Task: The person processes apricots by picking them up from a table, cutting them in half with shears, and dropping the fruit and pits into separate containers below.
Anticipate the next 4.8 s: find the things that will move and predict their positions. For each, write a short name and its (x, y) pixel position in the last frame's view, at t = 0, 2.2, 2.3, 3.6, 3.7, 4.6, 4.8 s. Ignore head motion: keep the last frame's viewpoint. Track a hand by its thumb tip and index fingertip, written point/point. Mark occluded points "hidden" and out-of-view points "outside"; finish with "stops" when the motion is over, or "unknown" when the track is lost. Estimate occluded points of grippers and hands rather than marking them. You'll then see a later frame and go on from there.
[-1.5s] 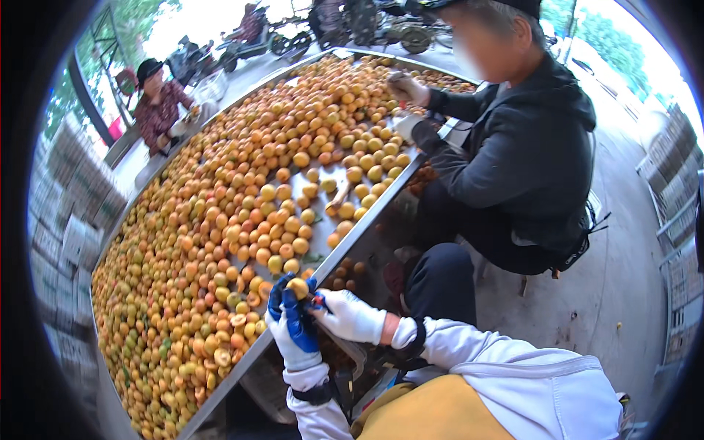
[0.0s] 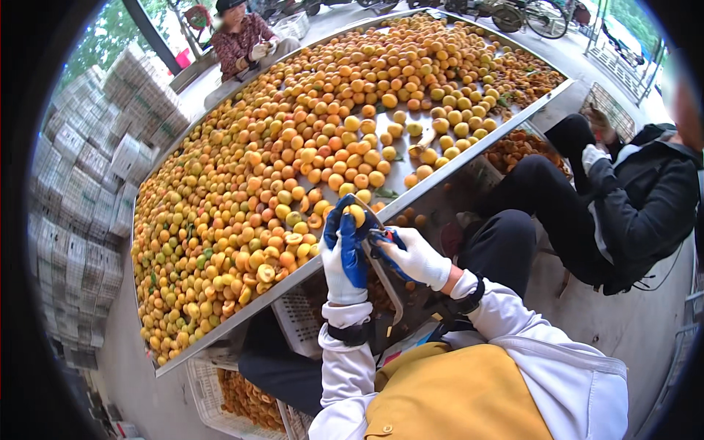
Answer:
red-handled cutting shears: (385, 234) (396, 209) (399, 207) (386, 240) (384, 243) (375, 246) (378, 243)
yellow-orange apricot: (353, 216) (332, 228) (328, 227) hidden hidden hidden hidden
left hand: (347, 217)/(351, 201) (334, 224)/(338, 218) (322, 224)/(333, 219) (347, 230)/(343, 207) (345, 232)/(341, 207) (345, 230)/(354, 214) (360, 229)/(356, 216)
right hand: (376, 242)/(378, 249) (387, 226)/(375, 218) (389, 224)/(377, 217) (392, 251)/(389, 243) (389, 257)/(386, 250) (378, 263)/(371, 262) (376, 256)/(371, 250)

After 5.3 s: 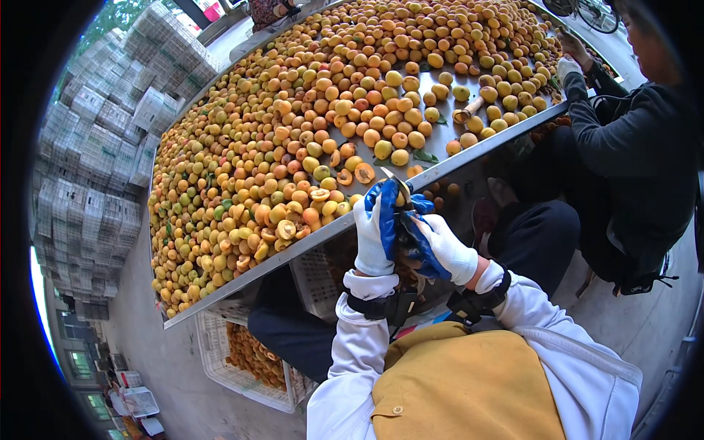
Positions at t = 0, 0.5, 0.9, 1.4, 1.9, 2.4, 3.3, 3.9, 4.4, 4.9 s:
red-handled cutting shears: (405, 202) (406, 211) (401, 214) (419, 182) (425, 185) (434, 179) (438, 113) (473, 137) (407, 198) (403, 197)
yellow apricot: (400, 195) (395, 196) (400, 196) (410, 213) (416, 215) (418, 200) hidden hidden hidden hidden
golden apricot: (399, 157) (399, 157) (399, 157) (399, 157) (399, 157) (399, 157) (399, 157) (398, 142) (365, 171) (383, 177)
left hand: (406, 203)/(400, 181) (395, 189)/(405, 190) (385, 197)/(400, 192) (418, 215)/(404, 199) (421, 215)/(409, 202) (348, 181)/(365, 182) (366, 182)/(357, 179) (408, 167)/(393, 152) (362, 182)/(355, 154) (381, 189)/(377, 164)
right hand: (410, 214)/(399, 224) (399, 228)/(399, 230) (401, 223)/(393, 239) (416, 213)/(406, 196) (423, 195)/(410, 202) (432, 185)/(412, 194) (432, 124)/(415, 138) (470, 139)/(459, 147) (407, 214)/(402, 208) (401, 215)/(399, 206)

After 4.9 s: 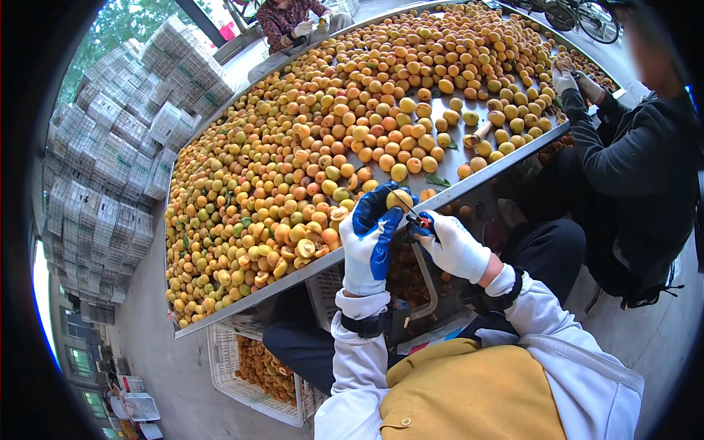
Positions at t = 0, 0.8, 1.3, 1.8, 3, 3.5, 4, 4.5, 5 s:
red-handled cutting shears: (417, 219) (400, 219) (414, 223) (405, 230) (421, 208) (428, 200) (269, 263) (456, 192) (441, 203)
golden apricot: (399, 200) (401, 212) (398, 209) (399, 218) (418, 236) (415, 229) (253, 300) hidden hidden
left hand: (397, 211)/(394, 188) (392, 210)/(403, 195) (388, 208)/(399, 204) (396, 211)/(404, 214) (415, 230)/(415, 225) (381, 219)/(370, 209) (398, 223)/(383, 211) (411, 181)/(398, 167) (396, 179)/(393, 166)
right hand: (415, 235)/(413, 227) (405, 232)/(400, 249) (409, 233)/(408, 227) (406, 239)/(398, 252) (425, 216)/(422, 233) (423, 211)/(409, 222) (263, 278)/(273, 272) (454, 194)/(443, 201) (441, 211)/(439, 205)

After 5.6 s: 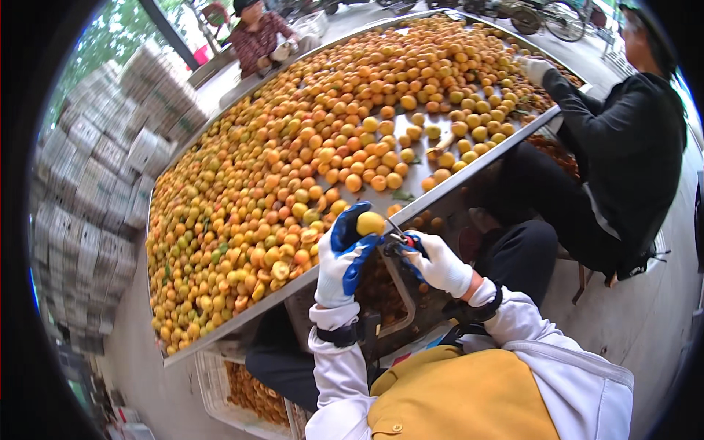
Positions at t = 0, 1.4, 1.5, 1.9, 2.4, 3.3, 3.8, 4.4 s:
red-handled cutting shears: (404, 240) (391, 251) (395, 249) (398, 246) (389, 259) (405, 218) (405, 208) (352, 200)
pale yellow apricot: (371, 224) (365, 242) (367, 242) (376, 240) (374, 250) (376, 251) (369, 241) hidden
left hand: (377, 235)/(365, 209) (362, 235)/(381, 225) (369, 233)/(383, 219) (370, 234)/(387, 225) (376, 237)/(387, 238) (377, 247)/(376, 232) (279, 252)/(291, 240) (184, 347)/(166, 345)
right hand: (402, 251)/(397, 247) (388, 263)/(388, 255) (391, 261)/(391, 254) (390, 259)/(390, 252) (388, 263)/(383, 275) (399, 233)/(393, 239) (398, 211)/(388, 226) (345, 208)/(355, 207)

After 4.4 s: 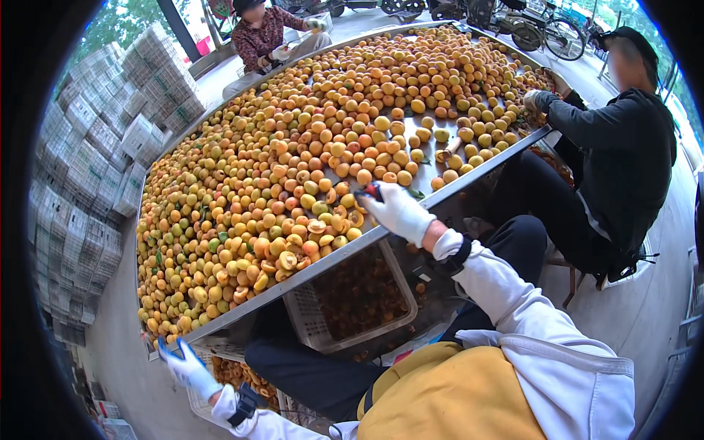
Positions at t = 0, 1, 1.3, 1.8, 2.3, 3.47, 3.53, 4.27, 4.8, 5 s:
red-handled cutting shears: (368, 191) (435, 188) (410, 212) (409, 222) (403, 220) (412, 198) (412, 200) (407, 198) (402, 203) (455, 170)
orange apricot: (364, 177) (378, 178) (370, 195) (375, 203) (390, 202) (404, 232) (406, 235) (386, 223) (253, 284) hidden
left hand: (176, 338)/(158, 335) (375, 183)/(371, 164) (363, 203)/(362, 174) (376, 210)/(371, 185) (388, 208)/(390, 196) (410, 239)/(396, 214) (414, 241)/(400, 217) (344, 218)/(334, 213) (235, 279)/(247, 268) (170, 337)/(161, 336)
right hand: (361, 198)/(369, 198) (433, 199)/(432, 198) (411, 227)/(411, 224) (410, 237)/(410, 234) (398, 231)/(400, 226) (406, 214)/(400, 217) (406, 217)/(399, 219) (393, 218)/(392, 216) (395, 217)/(400, 205) (446, 177)/(443, 180)

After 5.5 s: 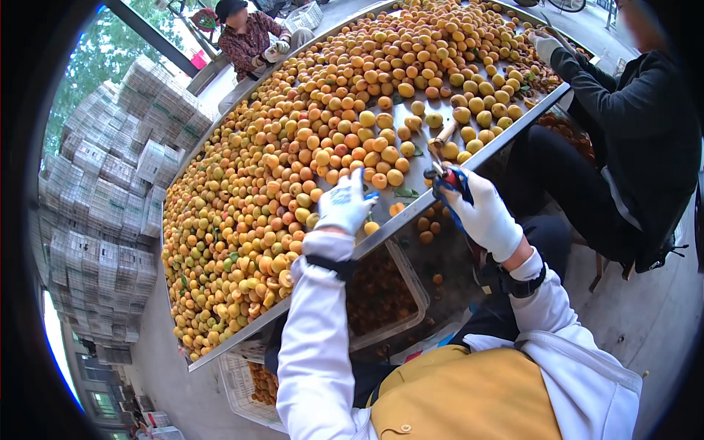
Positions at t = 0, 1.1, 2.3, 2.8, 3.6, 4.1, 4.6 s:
red-handled cutting shears: (443, 174) (392, 240) (382, 233) (373, 237) (379, 237) (381, 246) (382, 252)
reddish-orange apricot: (380, 180) (349, 221) (361, 229) (360, 234) (356, 229) (352, 239) (344, 238)
left hand: (375, 196)/(357, 171) (342, 232)/(338, 202) (369, 226)/(373, 224) (351, 236)/(364, 222) (367, 233)/(358, 213) (358, 242)/(351, 216) (355, 245)/(321, 206)
right hand: (443, 185)/(444, 180) (391, 256)/(390, 254) (377, 254)/(380, 256) (373, 252)/(375, 264) (378, 255)/(381, 269) (380, 265)/(380, 267) (383, 269)/(382, 267)

